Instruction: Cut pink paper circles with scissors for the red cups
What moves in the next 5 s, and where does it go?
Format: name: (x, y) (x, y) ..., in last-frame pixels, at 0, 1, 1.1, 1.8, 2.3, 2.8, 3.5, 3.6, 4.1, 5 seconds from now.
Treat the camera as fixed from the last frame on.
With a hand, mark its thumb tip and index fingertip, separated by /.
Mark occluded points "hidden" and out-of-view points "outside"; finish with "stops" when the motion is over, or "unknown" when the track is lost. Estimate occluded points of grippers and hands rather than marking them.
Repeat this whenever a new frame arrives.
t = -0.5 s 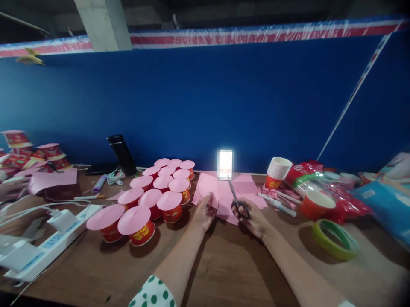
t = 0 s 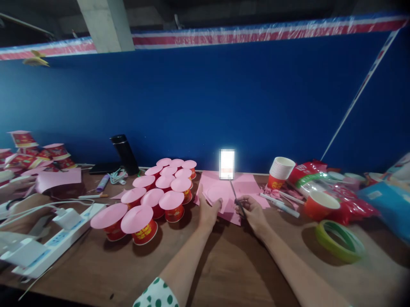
black-handled scissors: (237, 200) (226, 202) (225, 201) (225, 203) (230, 206) (238, 200) (245, 197) (245, 197) (243, 198) (241, 197)
pink paper piece with traced circle: (212, 195) (217, 197) (217, 197) (220, 200) (223, 198) (216, 194) (219, 194) (220, 194) (217, 191) (211, 189)
left hand: (222, 199)/(209, 188) (227, 201)/(229, 206) (224, 199)/(227, 203) (223, 197)/(227, 199) (229, 202)/(232, 205) (218, 199)/(211, 187) (221, 199)/(201, 186) (222, 199)/(200, 185) (219, 197)/(216, 196) (213, 192)/(210, 201)
right hand: (235, 207)/(238, 202) (234, 210)/(233, 207) (232, 210)/(229, 204) (237, 205)/(235, 214) (237, 215)/(229, 215) (234, 211)/(233, 197) (239, 200)/(239, 194) (239, 200)/(239, 194) (236, 204)/(238, 194) (238, 202)/(234, 196)

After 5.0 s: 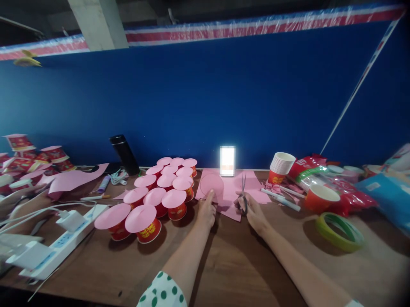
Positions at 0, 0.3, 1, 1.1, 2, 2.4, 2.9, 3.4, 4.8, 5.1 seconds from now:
black-handled scissors: (243, 194) (241, 196) (237, 196) stops
pink paper piece with traced circle: (213, 187) (213, 188) (218, 189) stops
left hand: (215, 189)/(212, 198) (216, 191)/(215, 194) (220, 191)/(217, 194) stops
right hand: (240, 199)/(236, 193) (238, 203)/(238, 195) (232, 204)/(231, 196) (232, 204)/(229, 199) stops

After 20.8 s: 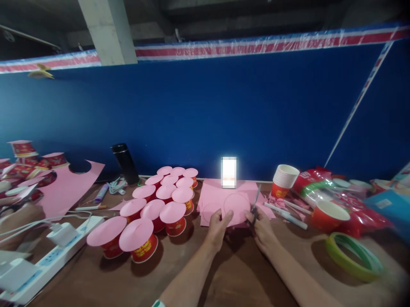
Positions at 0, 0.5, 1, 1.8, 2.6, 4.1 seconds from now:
black-handled scissors: (254, 207) (254, 208) (252, 208) (239, 213) stops
pink paper piece with traced circle: (236, 207) (236, 207) (235, 206) (221, 201) (224, 203) (225, 203)
left hand: (231, 211)/(232, 213) (233, 212)/(235, 211) (233, 213)/(231, 213) (221, 205)/(214, 206) (225, 208)/(221, 209) (226, 208)/(222, 208)
right hand: (244, 213)/(246, 204) (243, 214)/(246, 205) (242, 213)/(246, 203) (236, 222)/(233, 213) (236, 219)/(234, 216) (237, 218)/(235, 214)

